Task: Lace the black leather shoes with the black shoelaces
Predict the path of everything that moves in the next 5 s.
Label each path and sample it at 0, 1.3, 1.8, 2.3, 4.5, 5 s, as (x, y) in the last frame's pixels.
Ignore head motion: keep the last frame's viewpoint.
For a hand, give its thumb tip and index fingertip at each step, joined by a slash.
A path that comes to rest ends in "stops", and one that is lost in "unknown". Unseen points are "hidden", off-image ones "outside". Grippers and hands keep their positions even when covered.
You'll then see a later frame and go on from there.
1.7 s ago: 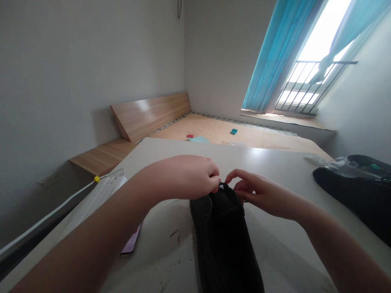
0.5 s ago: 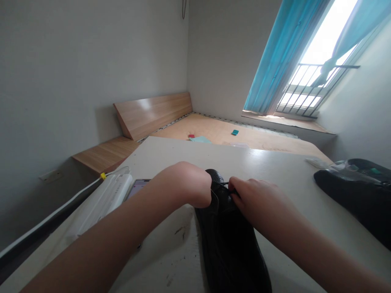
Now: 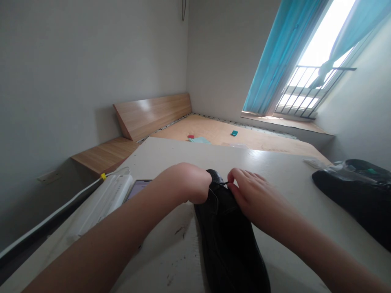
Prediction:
black shoelace: (222, 184) (220, 181) (223, 180) (231, 167) hidden hidden
right hand: (232, 183)/(230, 188) (222, 160)/(227, 163) (223, 180)/(221, 183) (239, 136)/(237, 150) unknown

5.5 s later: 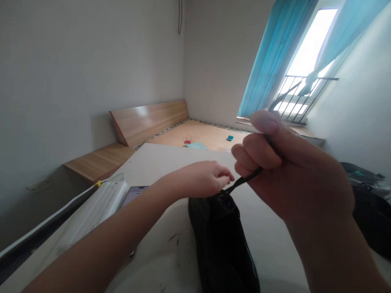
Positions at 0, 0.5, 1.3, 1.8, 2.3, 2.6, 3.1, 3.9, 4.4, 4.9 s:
black shoelace: (239, 181) (244, 164) (218, 187) (216, 191) stops
right hand: (259, 112)/(278, 140) (264, 111)/(281, 123) (260, 124)/(263, 134) (231, 199)/(245, 205) (233, 199)/(243, 209) (232, 198)/(240, 207) (232, 198)/(240, 207) (233, 209)/(223, 202) (233, 203)/(228, 208) (238, 202)/(230, 206)

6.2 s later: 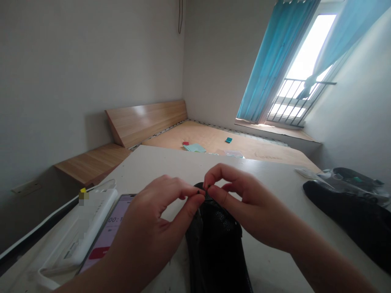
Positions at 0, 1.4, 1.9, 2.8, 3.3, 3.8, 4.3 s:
black shoelace: (205, 194) (205, 183) (206, 188) (209, 198) (225, 188) (218, 173) (211, 180)
left hand: (198, 195)/(199, 199) (192, 170)/(193, 186) (197, 201)/(195, 211) unknown
right hand: (209, 186)/(210, 192) (202, 170)/(203, 177) (201, 174)/(204, 181) (212, 177)/(209, 179) (225, 146)/(227, 151) (216, 154)/(215, 150) (217, 182)/(222, 191)

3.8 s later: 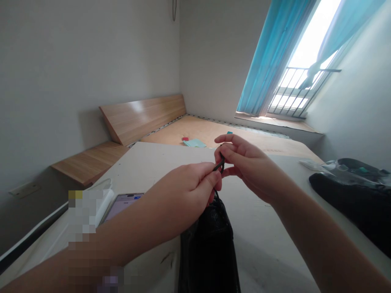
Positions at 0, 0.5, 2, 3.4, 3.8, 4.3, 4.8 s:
black shoelace: (220, 169) (213, 178) (207, 205) (211, 208) (215, 200) stops
left hand: (219, 174)/(214, 196) (213, 166)/(208, 186) unknown
right hand: (218, 148)/(216, 144) (220, 180)/(226, 189) (244, 197)/(248, 197) (225, 207)/(234, 215) (220, 203)/(217, 203) (217, 207)/(222, 211) (220, 204)/(220, 213)

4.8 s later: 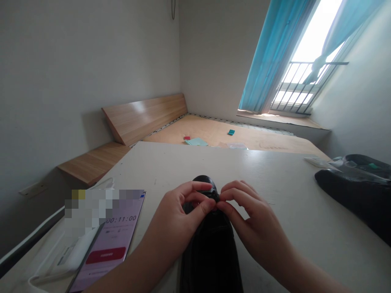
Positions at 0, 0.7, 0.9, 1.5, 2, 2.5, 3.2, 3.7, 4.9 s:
black shoelace: (216, 198) (216, 200) (214, 198) (213, 202) (214, 203) (218, 207) (221, 206) (217, 207) (215, 205)
left hand: (215, 199)/(212, 193) (218, 202)/(220, 206) (213, 197)/(218, 200) (213, 198)/(216, 200) (216, 204)/(215, 201) (211, 209)/(217, 207) (207, 211)/(218, 217) (208, 211)/(218, 217) (215, 210)/(206, 216)
right hand: (220, 201)/(220, 210) (220, 199)/(222, 210) (220, 200)/(220, 209) (219, 213)/(214, 216) (221, 212)/(220, 214) (215, 211)/(222, 216) (221, 209)/(217, 207) (219, 200)/(222, 214) (218, 199)/(221, 208)

